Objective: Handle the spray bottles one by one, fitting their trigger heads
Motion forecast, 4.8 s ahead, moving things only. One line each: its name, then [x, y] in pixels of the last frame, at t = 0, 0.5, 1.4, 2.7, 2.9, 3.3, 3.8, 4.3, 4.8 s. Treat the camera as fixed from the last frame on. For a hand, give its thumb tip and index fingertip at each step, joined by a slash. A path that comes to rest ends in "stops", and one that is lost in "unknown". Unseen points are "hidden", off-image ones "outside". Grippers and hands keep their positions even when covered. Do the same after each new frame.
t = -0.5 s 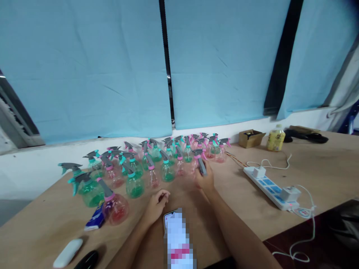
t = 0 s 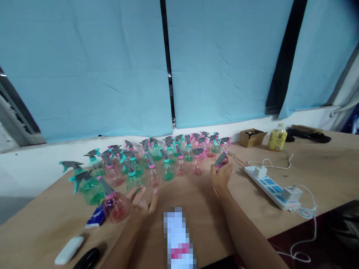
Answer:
pink spray bottle with grey trigger head: [221, 170] [216, 165] [211, 162] stops
pink spray bottle with grey trigger head: [115, 203] [111, 196] [119, 192] [157, 187] [164, 186] [171, 188] [183, 189] stops
right hand: [214, 166]/[225, 157] [213, 164]/[218, 158] [208, 166]/[217, 156] [184, 181]/[182, 169] [175, 186]/[174, 171] [171, 187]/[170, 180] [175, 182]/[174, 178] [175, 182]/[173, 182] [174, 181]/[171, 181]

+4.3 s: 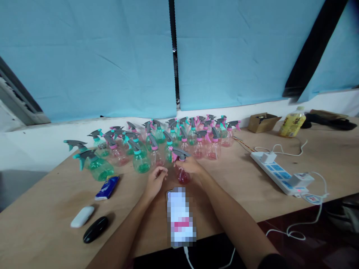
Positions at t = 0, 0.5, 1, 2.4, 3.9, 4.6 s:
pink spray bottle with grey trigger head: [183, 170] [182, 170] [182, 170] [180, 169] [138, 177] [118, 178]
left hand: [167, 170]/[167, 173] [167, 171]/[167, 174] [168, 171]/[167, 175] [170, 173]/[170, 177] [159, 169]/[158, 164] [143, 164]/[133, 159]
right hand: [176, 164]/[175, 163] [175, 162]/[173, 163] [175, 163]/[173, 164] [172, 160]/[169, 159] [163, 170]/[159, 168] [171, 162]/[169, 162]

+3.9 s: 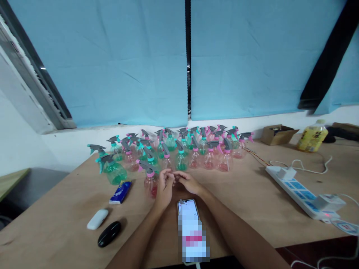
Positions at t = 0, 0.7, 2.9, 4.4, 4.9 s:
pink spray bottle with grey trigger head: [152, 182] [134, 182] stops
green spray bottle with grey trigger head: [152, 164] [152, 166] [187, 182] stops
left hand: [172, 175]/[170, 171] [156, 169]/[147, 165] [178, 179]/[179, 181] stops
right hand: [175, 177]/[171, 175] [183, 170]/[180, 169] [181, 171]/[177, 169] [182, 171]/[174, 164] [181, 171]/[175, 164]

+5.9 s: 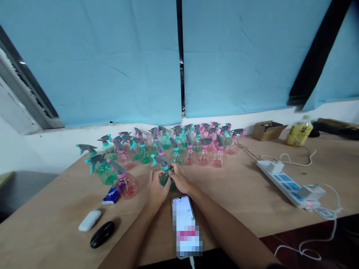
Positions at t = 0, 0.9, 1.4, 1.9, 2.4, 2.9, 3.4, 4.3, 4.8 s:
green spray bottle with grey trigger head: [164, 173] [148, 169] [145, 166] stops
pale pink spray bottle with grey trigger head: [162, 155] [162, 155] [162, 155] [162, 155] [165, 163] [166, 166] [171, 172] [181, 180] [182, 179]
left hand: [168, 177]/[164, 173] [158, 173]/[159, 168] [162, 173]/[154, 162] [168, 176]/[160, 163] [170, 175]/[159, 161] [169, 175]/[159, 163] [173, 179]/[163, 165] [168, 175]/[169, 178] [168, 175]/[170, 178]
right hand: [169, 172]/[167, 167] [174, 168]/[164, 168] [174, 166]/[169, 162] [173, 167]/[169, 161] [173, 166]/[170, 161] [171, 169]/[173, 159] [169, 170]/[174, 163] [176, 168]/[170, 167] [177, 170]/[172, 169]

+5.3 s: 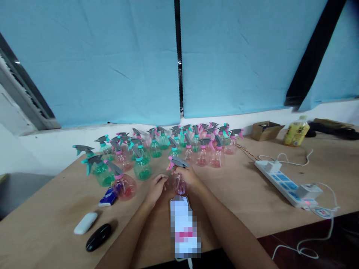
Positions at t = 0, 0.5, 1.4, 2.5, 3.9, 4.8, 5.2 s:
pale pink spray bottle with grey trigger head: [179, 180] [180, 180] [179, 180] [165, 168] [156, 157] stops
green spray bottle with grey trigger head: [174, 152] [174, 152] [174, 152] [174, 152] [174, 152] [170, 157] [171, 161]
left hand: [168, 177]/[169, 180] [168, 177]/[169, 181] [168, 178]/[169, 180] [163, 173]/[165, 175] [172, 173]/[169, 163] [171, 169]/[166, 160] [169, 168]/[164, 160]
right hand: [176, 170]/[171, 170] [176, 171]/[170, 169] [174, 171]/[170, 170] [172, 175]/[170, 163] [175, 171]/[178, 157] stops

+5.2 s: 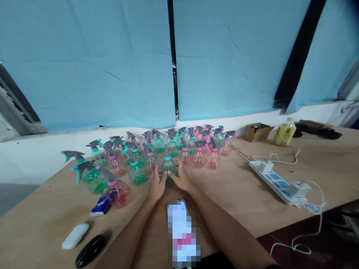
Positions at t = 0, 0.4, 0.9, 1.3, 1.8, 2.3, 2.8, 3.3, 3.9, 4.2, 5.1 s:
green spray bottle with grey trigger head: [168, 166] [173, 177] [175, 178] [176, 179] [177, 180] [175, 184] [176, 184] [176, 182] [176, 182] [176, 182] [177, 177]
left hand: [165, 172]/[160, 164] [163, 173]/[166, 175] [168, 176]/[172, 176] [169, 177]/[171, 172] [163, 173]/[164, 178] [165, 175]/[166, 180] [166, 175]/[167, 182] [164, 174]/[166, 178] [167, 177]/[166, 178] [166, 176]/[166, 177] [164, 173]/[162, 183]
right hand: [169, 173]/[175, 159] [169, 173]/[173, 160] [175, 171]/[176, 157] [172, 171]/[173, 160] [172, 173]/[169, 164] [168, 174]/[163, 175] [169, 175]/[164, 175] [171, 172]/[167, 171] [171, 172]/[166, 168] [171, 172]/[166, 168] [171, 168]/[170, 164]

